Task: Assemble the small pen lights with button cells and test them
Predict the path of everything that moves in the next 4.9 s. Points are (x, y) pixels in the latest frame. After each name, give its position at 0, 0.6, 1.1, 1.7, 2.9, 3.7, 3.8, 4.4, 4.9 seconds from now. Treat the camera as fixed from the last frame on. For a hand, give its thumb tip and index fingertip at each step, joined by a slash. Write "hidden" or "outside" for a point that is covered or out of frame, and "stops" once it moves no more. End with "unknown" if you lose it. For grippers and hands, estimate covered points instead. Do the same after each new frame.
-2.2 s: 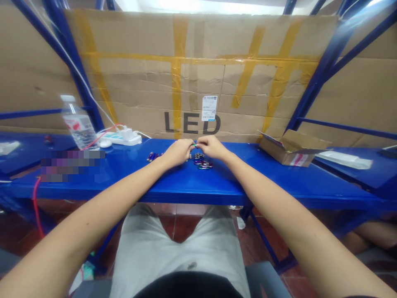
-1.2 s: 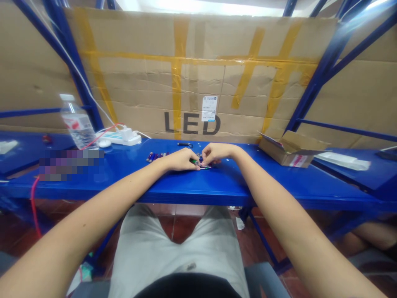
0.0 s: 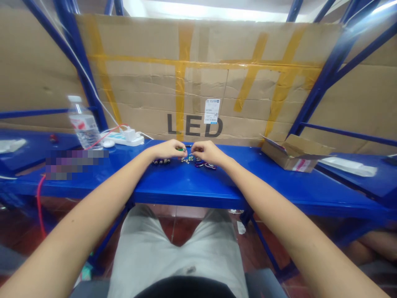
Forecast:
green pen light: (180, 150) (186, 155) (184, 153) hidden (190, 146) (191, 147) (191, 147) (189, 146) (188, 146)
left hand: (187, 156)/(185, 158) (190, 159)/(190, 162) (188, 159)/(187, 159) (185, 158)/(185, 158) (184, 147)/(184, 145) (190, 146)/(189, 148) (192, 146)/(191, 147) (175, 123)/(190, 129) (175, 123)/(188, 129)
right hand: (194, 153)/(192, 154) (199, 152)/(198, 153) (198, 155)/(198, 154) (193, 158)/(188, 161) (202, 143)/(199, 145) (195, 147)/(194, 150) (195, 147)/(195, 153) (192, 145)/(192, 148) (191, 145)/(189, 148)

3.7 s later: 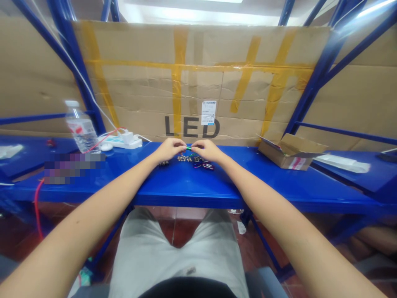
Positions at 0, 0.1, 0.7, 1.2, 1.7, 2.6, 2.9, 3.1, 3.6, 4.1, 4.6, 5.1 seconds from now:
left hand: (187, 148)/(187, 150) (190, 148)/(188, 149) (172, 125)/(187, 131) stops

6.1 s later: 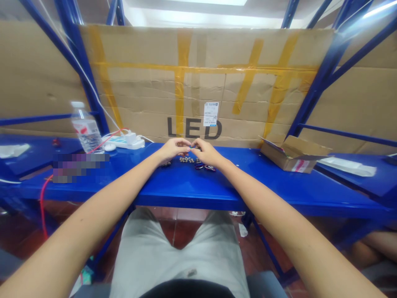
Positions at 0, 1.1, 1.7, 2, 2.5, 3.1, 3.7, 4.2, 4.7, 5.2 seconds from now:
purple pen light: hidden hidden hidden hidden hidden (185, 143) (201, 139) (202, 144) (200, 145) (197, 145)
left hand: (192, 149)/(191, 146) (181, 152)/(183, 151) (183, 152)/(183, 150) (183, 152)/(187, 148) (179, 149)/(182, 146) (187, 151)/(187, 140) (192, 155)/(193, 156) (196, 158)/(195, 160) (192, 162)/(195, 163) (187, 162)/(190, 164)
right hand: (192, 149)/(191, 148) (194, 152)/(193, 153) (197, 151)/(196, 151) (197, 152)/(196, 152) (201, 149)/(199, 147) (197, 144)/(197, 148) (196, 142)/(198, 144) (198, 149)/(200, 147) (199, 149)/(198, 148) (197, 153)/(195, 150)

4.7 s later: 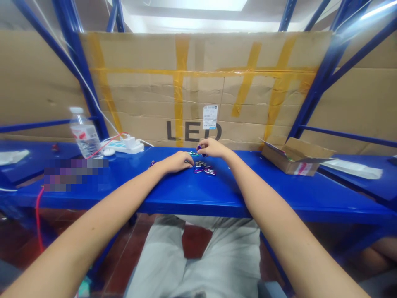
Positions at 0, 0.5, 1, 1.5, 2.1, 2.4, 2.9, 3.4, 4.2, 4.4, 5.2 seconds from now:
left hand: (191, 166)/(194, 167) (186, 166)/(190, 168) (186, 166)/(187, 167) (184, 166)/(189, 166) (194, 152)/(196, 153) (194, 152)/(196, 152) (194, 152)/(196, 152) (181, 148)/(184, 149) (185, 163)/(189, 165) (186, 163)/(189, 166) (196, 152)/(197, 152)

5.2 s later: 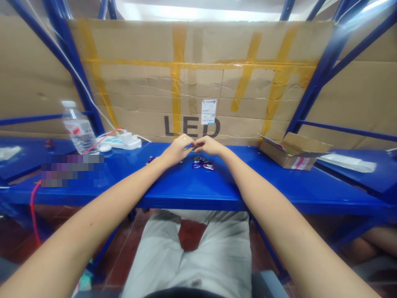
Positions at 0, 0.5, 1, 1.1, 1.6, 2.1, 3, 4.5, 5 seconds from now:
purple pen light: (195, 146) (195, 146) (195, 145) (194, 146) (194, 146) (193, 146) (184, 145) (190, 143) (188, 146)
left hand: (194, 147)/(195, 148) (192, 147)/(195, 147) (184, 155)/(183, 158) (184, 155)/(182, 158) (183, 159)/(186, 161) (191, 145)/(193, 146) (185, 140)/(184, 138) (189, 143)/(187, 150) (190, 146)/(191, 149)
right hand: (195, 152)/(194, 151) (196, 152)/(193, 150) (194, 150)/(192, 149) (194, 150)/(192, 150) (195, 151)/(193, 150) (195, 152)/(192, 151) (199, 152)/(198, 151) (193, 143)/(193, 143) (194, 146)/(195, 148)

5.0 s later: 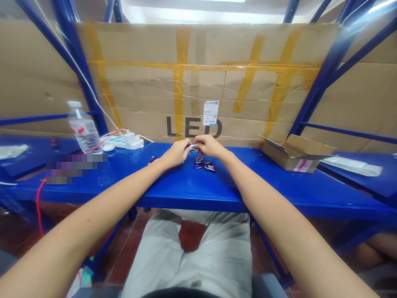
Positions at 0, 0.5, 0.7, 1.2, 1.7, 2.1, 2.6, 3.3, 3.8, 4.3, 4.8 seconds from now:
right hand: (195, 146)/(196, 149) (194, 145)/(196, 147) (194, 144)/(196, 146) (192, 145)/(196, 147) (193, 146)/(197, 148) (198, 150)/(201, 147) (195, 147)/(197, 149) (195, 145)/(198, 146) (195, 148)/(198, 148) (196, 149)/(198, 149) (213, 163)/(210, 160)

